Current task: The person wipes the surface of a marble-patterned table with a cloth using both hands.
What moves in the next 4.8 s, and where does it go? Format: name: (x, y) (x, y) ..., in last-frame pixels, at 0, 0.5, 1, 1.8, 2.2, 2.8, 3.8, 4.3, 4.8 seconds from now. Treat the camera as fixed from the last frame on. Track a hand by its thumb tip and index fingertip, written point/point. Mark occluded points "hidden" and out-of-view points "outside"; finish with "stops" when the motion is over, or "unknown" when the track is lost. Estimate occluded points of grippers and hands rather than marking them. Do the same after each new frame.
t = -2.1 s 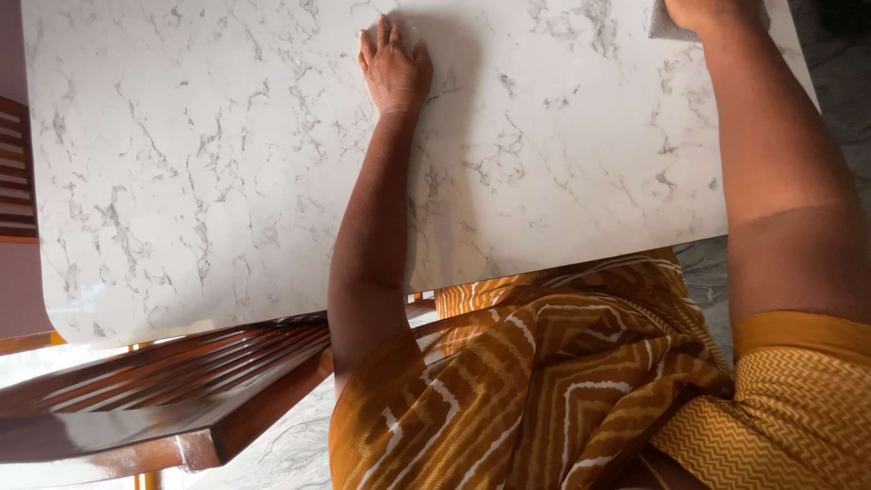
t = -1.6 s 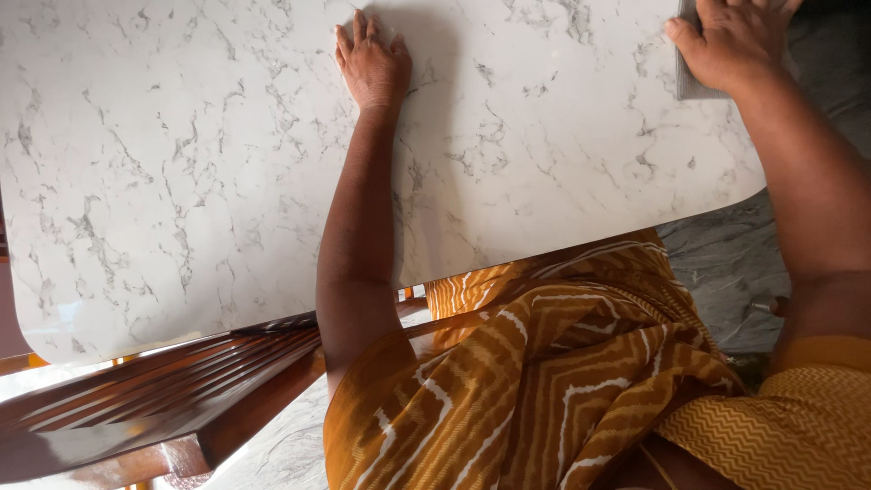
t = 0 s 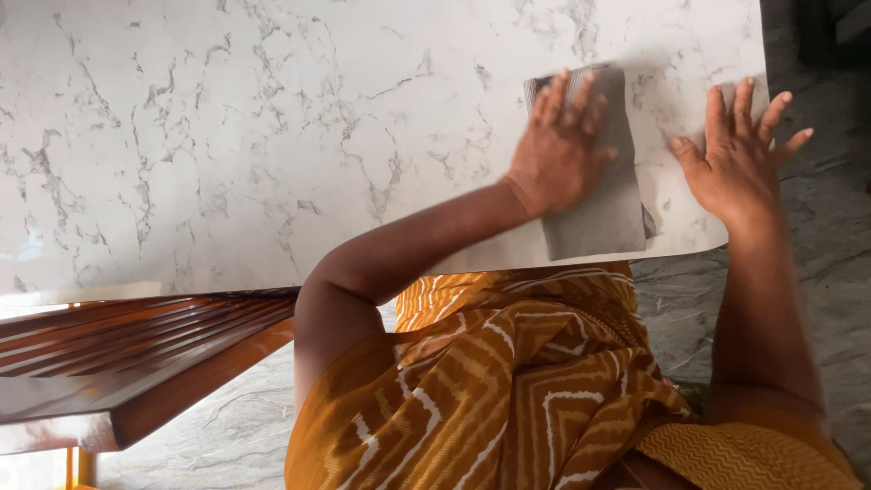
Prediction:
folded gray cloth: (585, 163) (631, 97) (667, 4) outside (559, 3) (550, 104) (525, 204) (357, 199) (295, 183)
left hand: (609, 148)/(597, 92) (681, 139)/(674, 70) (717, 42)/outside outside outside (600, 118)/(581, 61) (568, 241)/(560, 182) (404, 197)/(367, 159) (337, 155)/(286, 138)
right hand: (674, 136)/(716, 86) (688, 138)/(727, 92) (684, 128)/(722, 86) (687, 124)/(727, 84) (684, 126)/(725, 80) (688, 144)/(730, 100) (698, 154)/(734, 112) (693, 150)/(732, 109) (680, 148)/(716, 103)

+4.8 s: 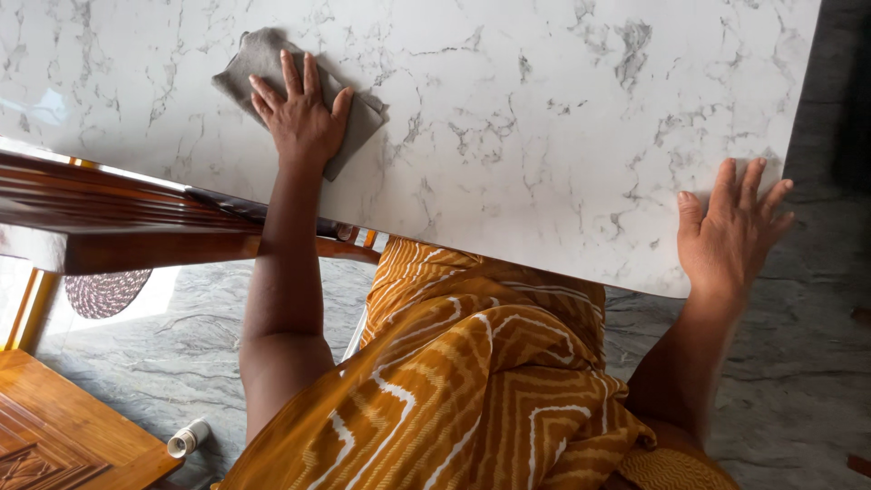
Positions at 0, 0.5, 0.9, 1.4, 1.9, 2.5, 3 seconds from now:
folded gray cloth: (299, 103) (427, 43) (529, 42) (647, 55) (612, 34) outside outside
left hand: (349, 89)/(305, 55) (476, 62)/(454, 4) (572, 84)/(570, 18) (678, 109)/(697, 44) (554, 61)/outside (451, 17)/outside outside
right hand: (680, 192)/(731, 161) (674, 196)/(724, 166) (673, 193)/(724, 163) (675, 188)/(728, 159) (653, 128)/(708, 89) outside outside

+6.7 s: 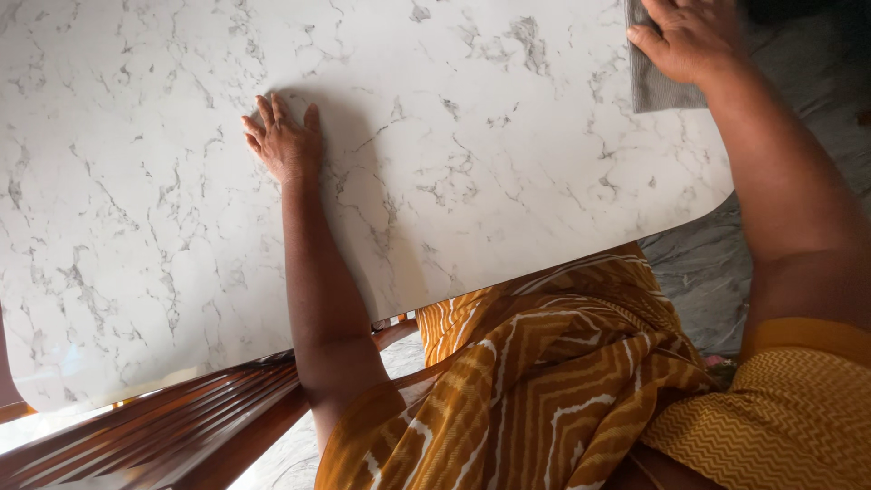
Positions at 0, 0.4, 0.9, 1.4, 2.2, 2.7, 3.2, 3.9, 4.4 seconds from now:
folded gray cloth: (678, 48) (690, 94) (665, 140) (645, 162) (683, 102) outside (604, 2) (644, 152) (598, 187)
left hand: (312, 108)/(270, 96) (311, 106)/(271, 94) (312, 105)/(270, 93) (381, 94)/(346, 62) (728, 127)/(722, 64) (712, 21)/outside (658, 15)/outside (695, 198)/(684, 126) (641, 235)/(638, 163)
right hand: (631, 32)/outside (647, 102)/(655, 52) (620, 159)/(630, 105) (666, 130)/(678, 80) (753, 116)/(756, 78) (729, 117)/(762, 76) (730, 120)/(765, 78) (729, 137)/(775, 93) (730, 142)/(783, 94)

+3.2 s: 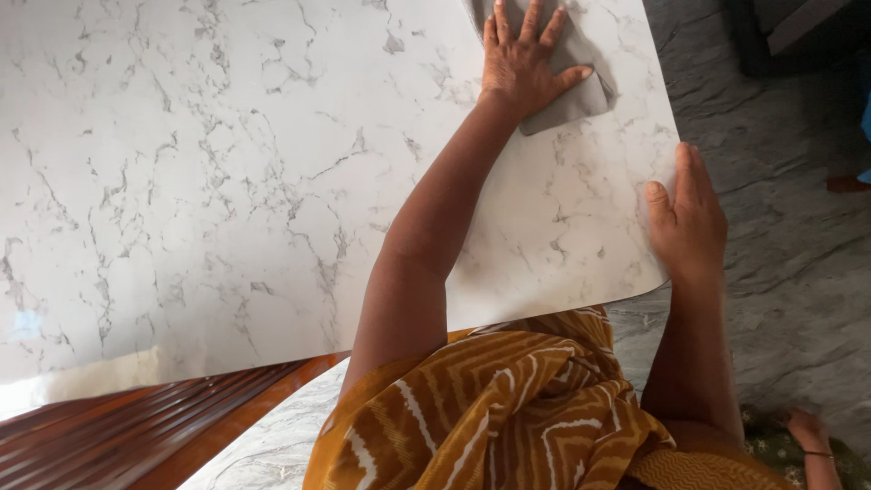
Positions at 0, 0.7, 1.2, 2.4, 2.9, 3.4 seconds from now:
folded gray cloth: (542, 57) (571, 208) (525, 239) hidden (599, 42) (611, 133)
left hand: (591, 75)/(561, 11) (615, 259)/(610, 185) (562, 291)/(564, 218) unknown
right hand: (652, 184)/(687, 146) (653, 200)/(698, 160) (653, 205)/(704, 163) (632, 193)/(673, 154) (632, 197)/(664, 155) (661, 206)/(674, 182)

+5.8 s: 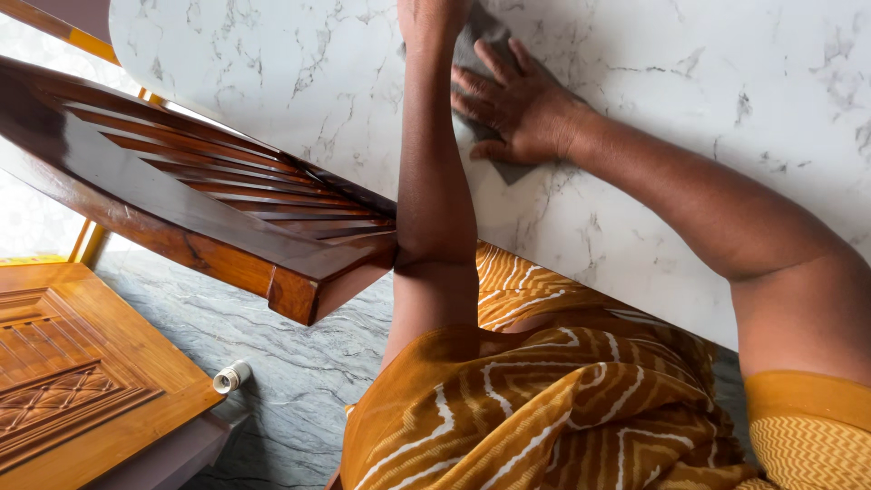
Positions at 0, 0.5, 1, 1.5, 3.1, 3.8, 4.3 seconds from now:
folded gray cloth: (487, 93) (526, 194) (769, 127) outside outside (478, 85) outside
right hand: (469, 159)/(451, 95) (539, 287)/(504, 227) (717, 163)/(726, 100) outside outside (494, 148)/(458, 107) outside

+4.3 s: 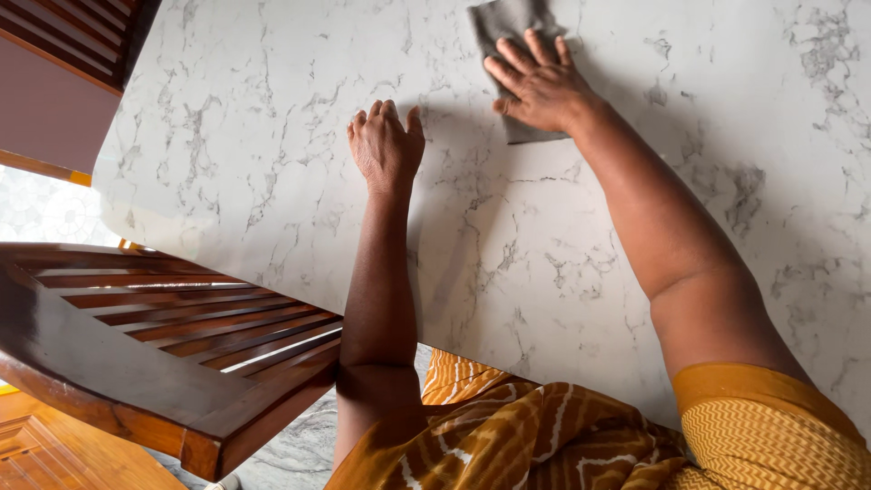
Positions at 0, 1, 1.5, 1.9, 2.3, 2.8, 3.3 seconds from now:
folded gray cloth: (524, 71) (725, 125) (830, 154) (835, 160) (839, 167) outside (867, 160)
left hand: (413, 108)/(394, 122) (420, 118)/(402, 128) (427, 120)/(404, 119) (438, 124)/(413, 114) (438, 120)/(412, 106) (719, 132)/(702, 88) outside

